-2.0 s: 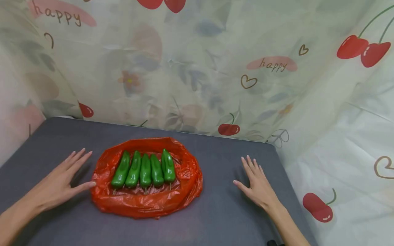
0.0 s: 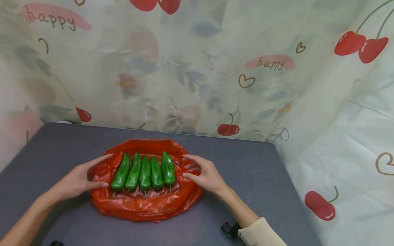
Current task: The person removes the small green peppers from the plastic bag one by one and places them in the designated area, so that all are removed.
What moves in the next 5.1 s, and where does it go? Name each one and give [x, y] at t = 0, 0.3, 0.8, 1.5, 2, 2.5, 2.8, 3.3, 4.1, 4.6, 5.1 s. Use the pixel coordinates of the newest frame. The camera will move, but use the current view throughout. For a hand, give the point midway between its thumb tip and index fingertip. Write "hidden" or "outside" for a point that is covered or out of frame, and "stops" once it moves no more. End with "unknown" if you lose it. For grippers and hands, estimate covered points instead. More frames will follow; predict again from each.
small green pepper: [168, 169] [168, 169] [168, 169] [168, 168] [168, 167] [168, 162] [172, 157] [186, 151] [209, 150] [216, 150] [221, 151]
right hand: [184, 164] [178, 164] [172, 168] [166, 171] [168, 169] [169, 165] [172, 161] [185, 155] [208, 153] [214, 153] [219, 153]

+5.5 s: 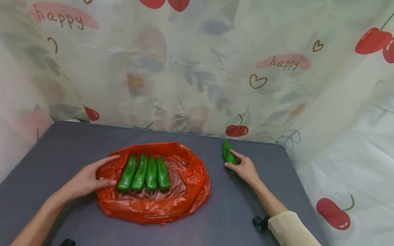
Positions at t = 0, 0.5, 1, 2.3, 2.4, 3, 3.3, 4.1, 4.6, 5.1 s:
right hand: [226, 155] [227, 156] [231, 152] [196, 162] [192, 163] [173, 170] [166, 172] [160, 175] [161, 173] [163, 171]

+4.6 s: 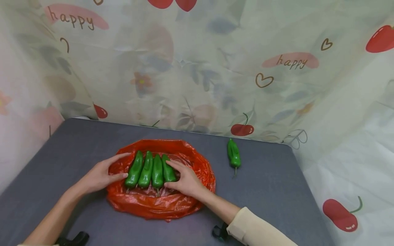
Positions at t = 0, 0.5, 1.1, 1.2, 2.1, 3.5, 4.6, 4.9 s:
small green pepper: [168, 169] [170, 168] [174, 165] [177, 166] [202, 161] [245, 155] stops
right hand: [167, 170] [169, 168] [176, 165] [178, 165] [203, 161] [245, 155] [244, 152] [242, 152]

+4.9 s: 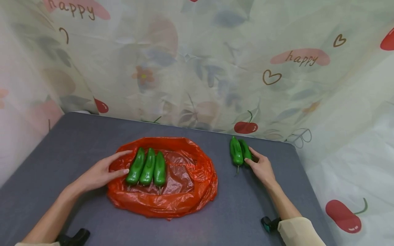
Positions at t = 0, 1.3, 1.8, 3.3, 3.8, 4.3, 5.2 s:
right hand: [245, 151] [249, 149] [246, 151] [204, 156] [187, 159] [172, 164] [161, 167]

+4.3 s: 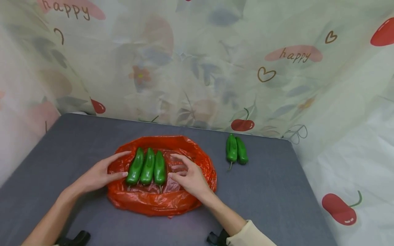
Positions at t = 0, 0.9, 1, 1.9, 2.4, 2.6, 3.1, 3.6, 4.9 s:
small green pepper: [160, 169] [160, 168] [160, 168] [162, 166] [167, 163] [170, 162] [177, 160] [188, 158] [219, 155]
right hand: [172, 163] [160, 166] [160, 166] [160, 165] [166, 162] [169, 161] [174, 159] [186, 157] [216, 154]

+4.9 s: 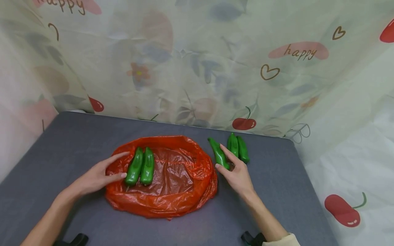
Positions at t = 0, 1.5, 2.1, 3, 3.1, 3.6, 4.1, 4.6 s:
small green pepper: [220, 155] [254, 148] [256, 147] [253, 150] stops
right hand: [217, 154] [251, 147] [254, 146] [252, 149] stops

